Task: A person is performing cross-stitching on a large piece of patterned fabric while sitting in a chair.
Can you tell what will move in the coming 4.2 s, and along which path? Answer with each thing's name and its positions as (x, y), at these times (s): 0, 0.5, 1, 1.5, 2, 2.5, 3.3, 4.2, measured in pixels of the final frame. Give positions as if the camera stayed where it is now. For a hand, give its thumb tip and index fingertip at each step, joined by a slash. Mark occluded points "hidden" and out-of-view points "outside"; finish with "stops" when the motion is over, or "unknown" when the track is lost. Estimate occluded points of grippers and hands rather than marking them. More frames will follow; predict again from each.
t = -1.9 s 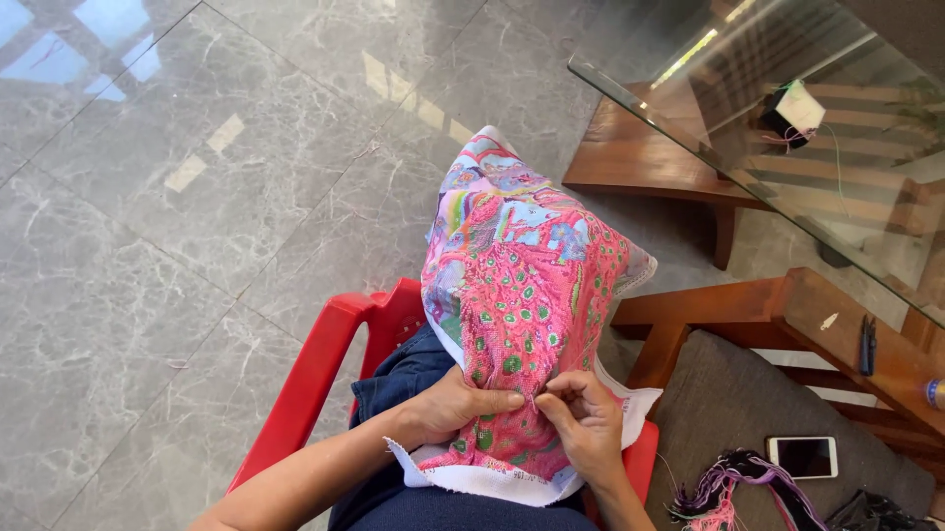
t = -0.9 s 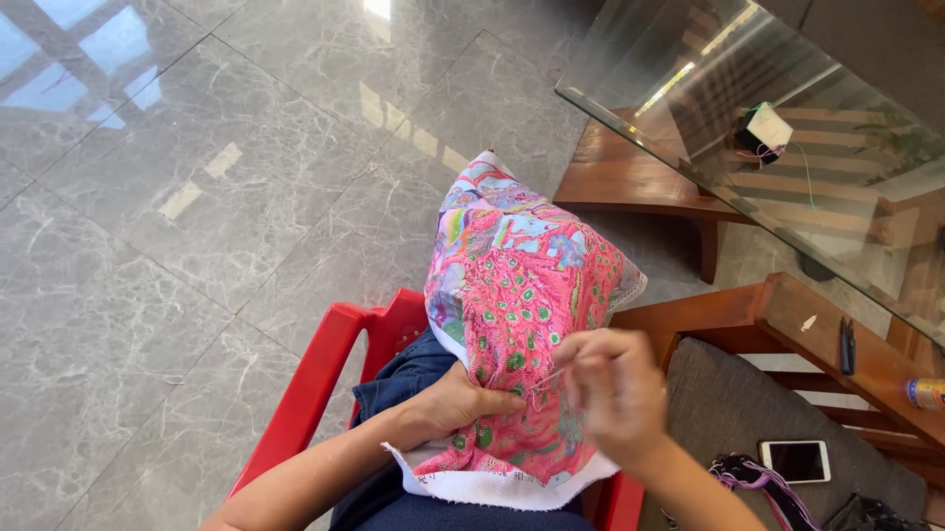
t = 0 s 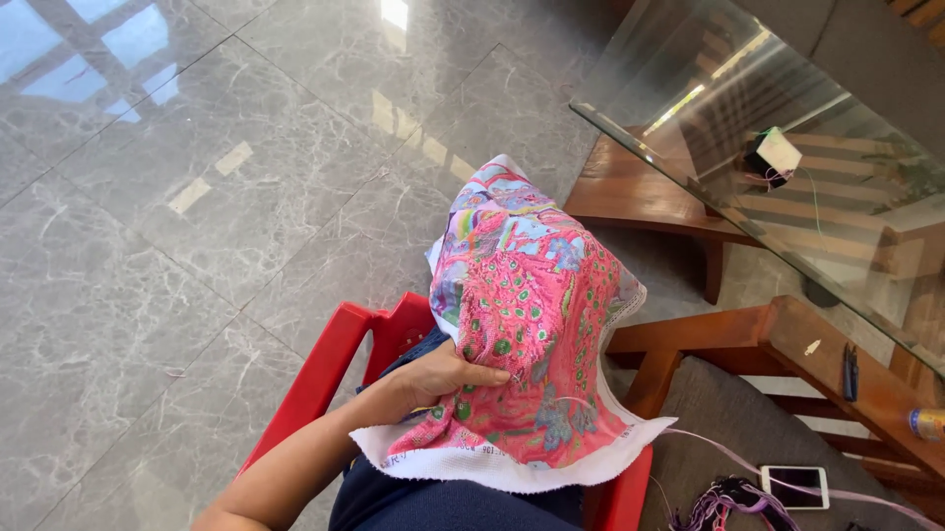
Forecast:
needle with pink thread: (738, 459) (538, 342) (531, 380) stops
right hand: (733, 409)/(727, 399) (539, 353)/(544, 356) (541, 389)/(536, 374) (542, 386)/(535, 373) (543, 388)/(534, 375) (542, 387)/(533, 375) (549, 389)/(534, 377) (539, 385)/(532, 374)

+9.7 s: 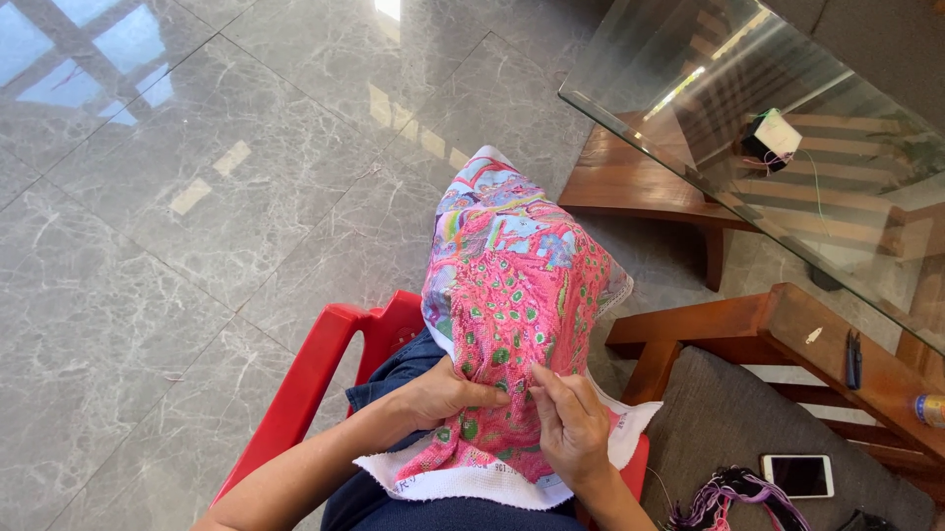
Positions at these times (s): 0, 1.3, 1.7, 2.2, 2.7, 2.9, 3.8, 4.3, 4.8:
needle with pink thread: (530, 372) (527, 386) (525, 388) (528, 386) (527, 386) (527, 386) (519, 385) stops
right hand: (535, 390)/(535, 368) (532, 396)/(530, 381) (533, 397)/(530, 384) (535, 396)/(532, 382) (534, 395)/(531, 382) (535, 395)/(532, 383) (535, 389)/(525, 384) (522, 392)/(531, 384) (526, 392)/(531, 390)

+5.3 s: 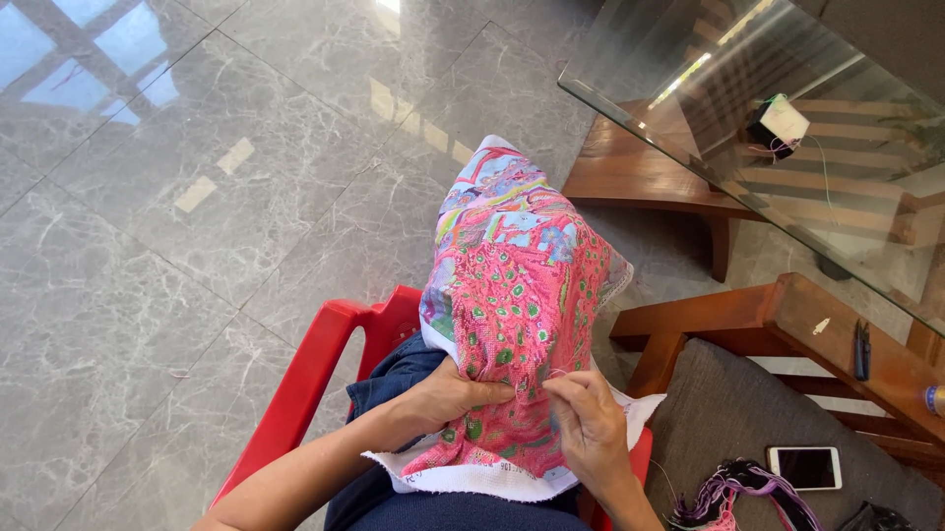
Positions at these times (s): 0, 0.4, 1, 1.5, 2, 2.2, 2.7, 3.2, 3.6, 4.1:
needle with pink thread: (542, 383) (528, 384) (528, 384) (527, 384) (520, 386) (517, 386) (532, 390) stops
left hand: (515, 393)/(521, 360) (515, 394)/(519, 358) (515, 393)/(521, 360) (516, 393)/(520, 350) (520, 387)/(513, 372) (518, 386)/(506, 382) (517, 395)/(520, 355) (518, 395)/(519, 354) (516, 392)/(509, 375) (521, 391)/(516, 366)
right hand: (550, 396)/(545, 385) (536, 396)/(534, 378) (537, 394)/(534, 379) (540, 391)/(532, 381) (547, 398)/(529, 384) (546, 398)/(526, 382) (542, 400)/(538, 386) (538, 399)/(534, 385) stops

